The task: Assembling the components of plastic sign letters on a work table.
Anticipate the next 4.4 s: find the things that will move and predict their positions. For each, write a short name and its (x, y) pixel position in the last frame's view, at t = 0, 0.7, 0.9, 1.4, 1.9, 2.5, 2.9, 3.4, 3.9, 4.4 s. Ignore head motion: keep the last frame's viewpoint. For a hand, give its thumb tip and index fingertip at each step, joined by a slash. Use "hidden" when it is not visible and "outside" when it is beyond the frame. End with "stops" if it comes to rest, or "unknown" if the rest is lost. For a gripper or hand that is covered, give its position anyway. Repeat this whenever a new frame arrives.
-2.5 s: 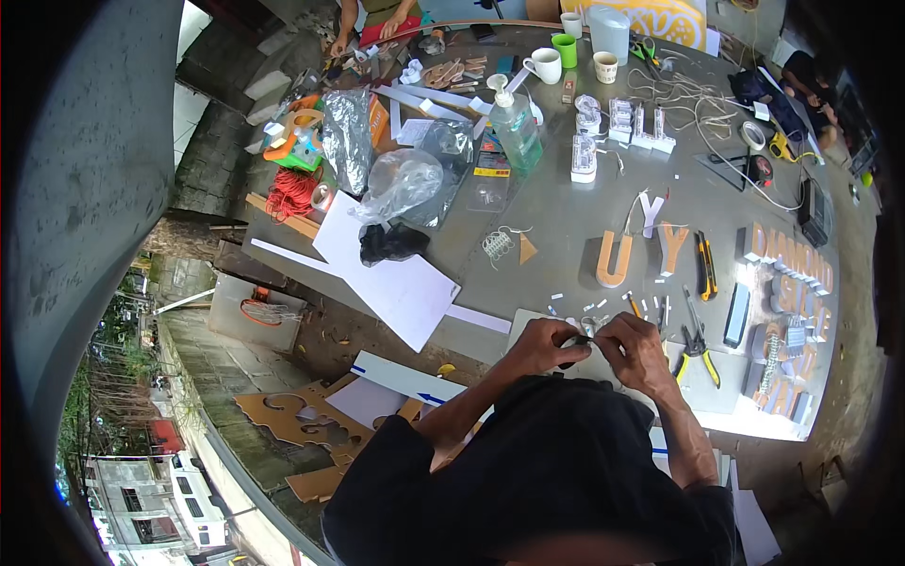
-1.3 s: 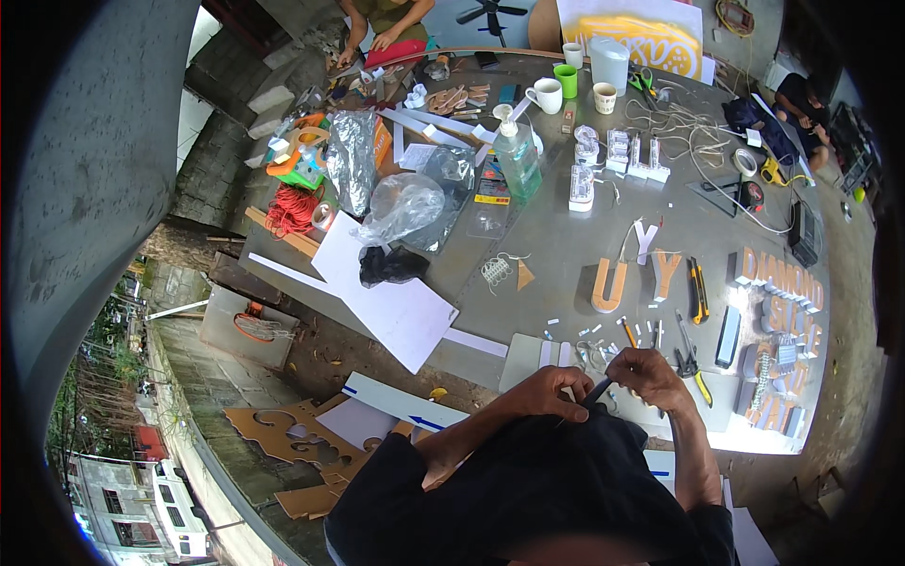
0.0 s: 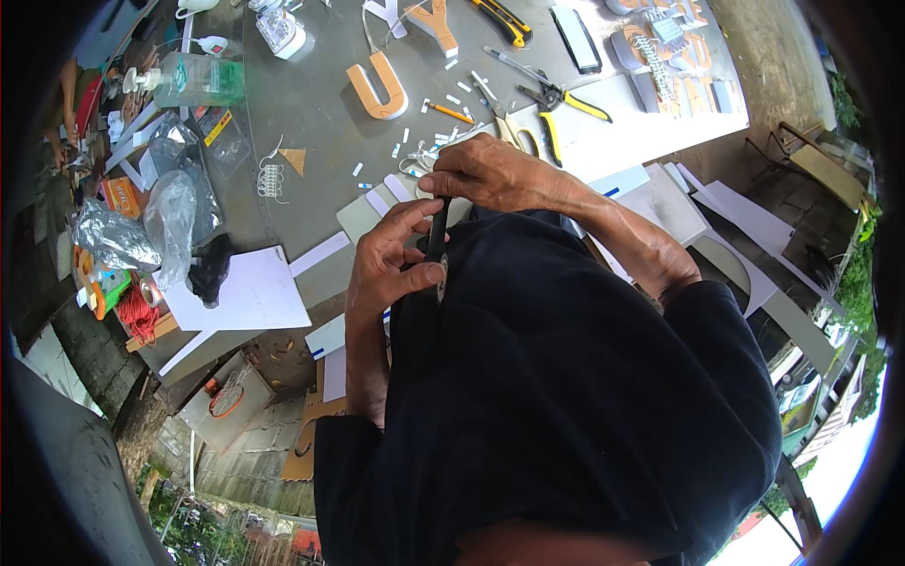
black electrical tape roll: (437, 262) (432, 250) (432, 253) (406, 229) (418, 236) (422, 236) (424, 237) (388, 231) (365, 175) (358, 175)
cream-handled scissors: (505, 120) (507, 124) (516, 132) (530, 179) (519, 193) (513, 195) (512, 194) (539, 163) (499, 117) (491, 115)
small piece of black tape: hidden hidden hidden hidden hidden hidden hidden (363, 145) (326, 135) (383, 151)
left hand: (444, 271)/(438, 202) (446, 268)/(415, 168) (451, 267)/(416, 164) (427, 228)/(378, 119) (443, 244)/(399, 114) (446, 244)/(402, 114) (446, 244)/(405, 116) (411, 232)/(359, 135) (375, 151)/(306, 134) (373, 195)/(372, 146)
right hand: (420, 184)/(450, 188) (517, 152)/(533, 142) (538, 156)/(548, 152) (567, 221)/(548, 197) (555, 225)/(540, 207) (545, 218)/(534, 204) (544, 215)/(533, 203) (549, 181)/(541, 159) (517, 127)/(517, 112) (414, 156)/(408, 148)

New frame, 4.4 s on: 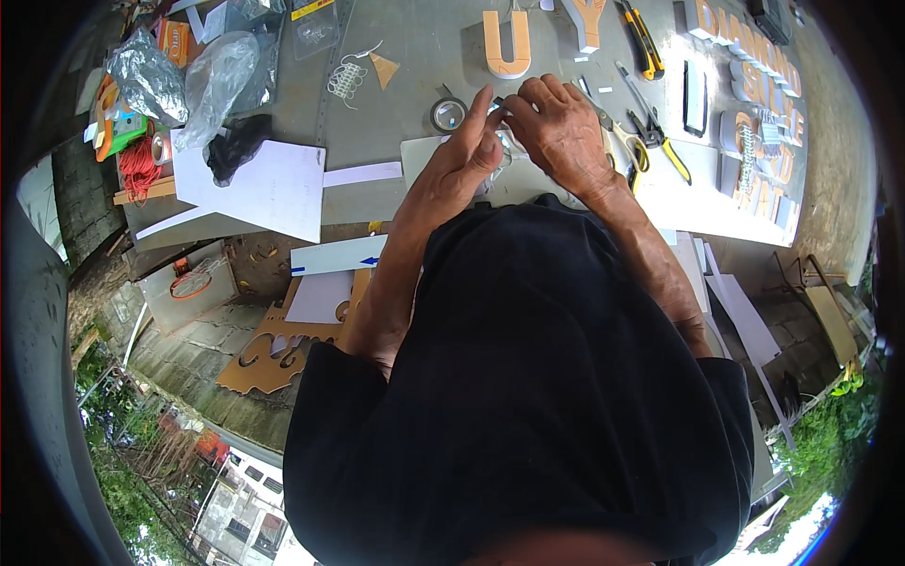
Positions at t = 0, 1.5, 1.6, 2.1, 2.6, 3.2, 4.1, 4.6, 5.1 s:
small piece of black tape: (499, 103) (543, 170) (544, 173) (549, 166) (548, 165) (546, 164) (561, 160) (550, 171) (551, 174)
white wired LED string: (506, 150) (536, 153) (536, 153) (533, 155) (532, 155) (533, 159) (539, 157) (539, 149) (539, 148)
left hand: (491, 140)/(486, 93) (524, 161)/(528, 141) (527, 157)/(530, 134) (523, 166)/(524, 149) (528, 171)/(524, 166) (530, 173)/(529, 173) (530, 172)/(527, 165) (540, 174)/(537, 166) (541, 176)/(536, 167)
right hand: (520, 124)/(520, 113) (552, 174)/(549, 170) (552, 176)/(549, 172) (559, 171)/(555, 165) (559, 167)/(556, 163) (556, 166)/(553, 164) (572, 161)/(570, 166) (559, 171)/(557, 178) (560, 177)/(558, 181)

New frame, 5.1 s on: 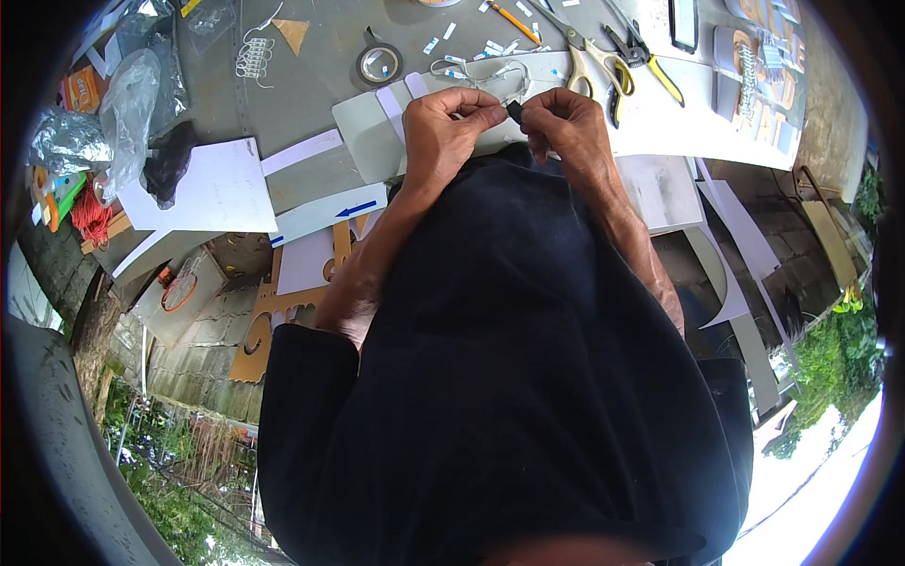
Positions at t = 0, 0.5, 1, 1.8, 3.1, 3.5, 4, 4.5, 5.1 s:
small piece of black tape: (515, 110) (511, 107) (509, 107) (508, 112) (480, 114) (477, 121) (468, 117) (468, 119) (471, 110)
white wired LED string: (495, 82) (496, 81) (495, 82) (493, 82) (484, 98) (469, 103) stops
left hand: (503, 114)/(496, 103) (501, 117)/(497, 107) (500, 117)/(497, 107) (502, 120)/(499, 111) (472, 116)/(464, 108) (466, 126)/(461, 113) (456, 125)/(454, 110) (457, 128)/(454, 113) (461, 121)/(456, 102)
right hand: (527, 113)/(525, 116) (522, 107)/(519, 109) (524, 111)/(515, 106) (520, 118)/(512, 110) (509, 104)/(491, 72) (486, 116)/(456, 96) (478, 130)/(467, 107) (479, 126)/(469, 111) (481, 111)/(473, 104)

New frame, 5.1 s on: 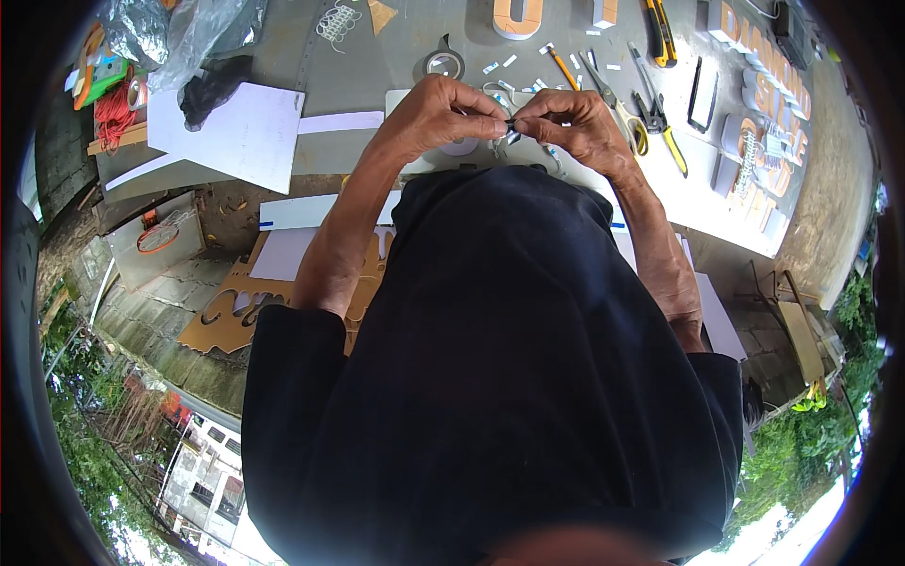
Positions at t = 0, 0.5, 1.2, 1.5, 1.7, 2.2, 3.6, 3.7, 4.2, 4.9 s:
left hand: (502, 132)/(500, 118) (502, 127)/(500, 123) (497, 126)/(497, 120) (500, 127)/(498, 118) (504, 127)/(502, 116) (501, 120)/(507, 108) (506, 132)/(506, 125) (504, 128)/(506, 122) (513, 138)/(514, 130) (510, 140)/(512, 134)
right hand: (521, 130)/(515, 123) (520, 125)/(515, 114) (516, 130)/(513, 118) (518, 129)/(513, 120) (525, 120)/(522, 116) (533, 112)/(521, 118) (530, 124)/(522, 119) (534, 124)/(528, 109) (526, 142)/(527, 129) (529, 145)/(540, 133)

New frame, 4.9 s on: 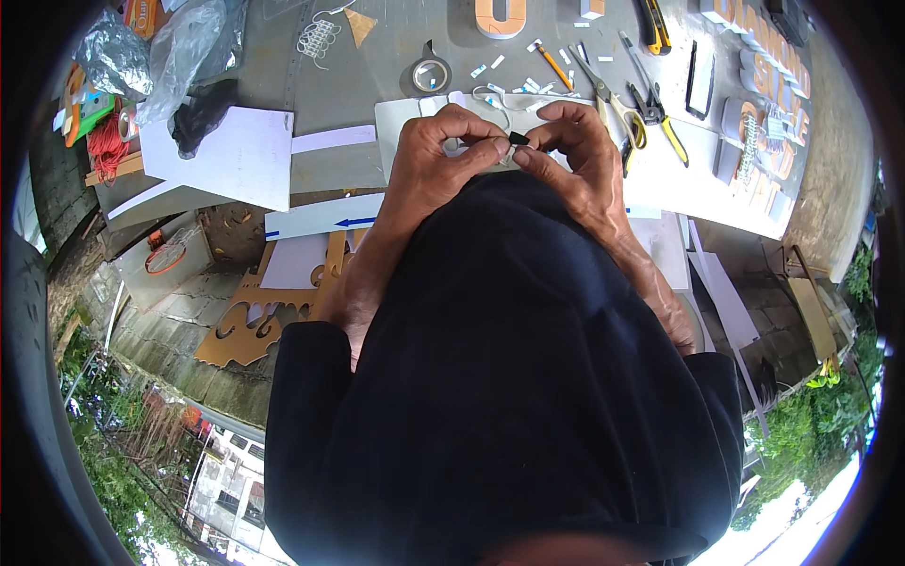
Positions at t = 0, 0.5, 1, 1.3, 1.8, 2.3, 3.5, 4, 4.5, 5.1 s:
small piece of black tape: (518, 139) (519, 129) (508, 131) (514, 131) (510, 131) (504, 140) (516, 147) (515, 140) (522, 147) (520, 158)
left hand: (501, 150)/(503, 143) (500, 147)/(504, 142) (496, 145)/(492, 136) (493, 142)/(491, 138) (500, 148)/(496, 140) (500, 144)/(496, 137) (512, 148)/(507, 138) (509, 142)/(509, 141) (523, 152)/(521, 150) (515, 156)/(520, 155)
right hand: (521, 154)/(532, 139) (527, 158)/(518, 138) (534, 158)/(521, 132) (518, 152)/(528, 117) (519, 153)/(512, 133) (521, 151)/(513, 137) (534, 138)/(535, 117) (541, 131)/(543, 125) (530, 145)/(531, 149) (531, 160)/(529, 163)

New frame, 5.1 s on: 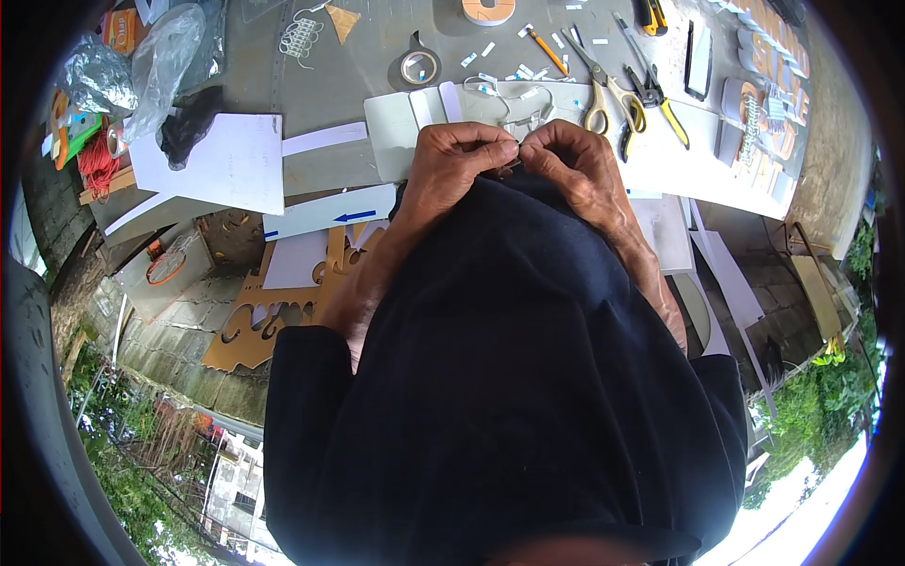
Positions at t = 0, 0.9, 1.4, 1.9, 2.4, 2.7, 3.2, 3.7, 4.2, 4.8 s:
small piece of black tape: (518, 149) (519, 157) (516, 160) (530, 166) (528, 167) (527, 162) (536, 164) (524, 157) stops
left hand: (512, 147)/(517, 145) (511, 158)/(517, 149) (506, 156)/(510, 152) (520, 170)/(525, 164) (520, 175)/(519, 167) (517, 166)/(519, 155) (528, 171)/(524, 163) (517, 158)/(520, 157) (522, 172)/(517, 164) (509, 163)/(514, 149)
right hand: (529, 151)/(527, 154) (532, 157)/(528, 161) (545, 160)/(541, 135) (543, 173)/(528, 153) (539, 171)/(533, 158) (534, 166)/(539, 165) (538, 174)/(550, 170) (544, 173)/(535, 155) (551, 175)/(534, 155) (538, 169)/(538, 154)

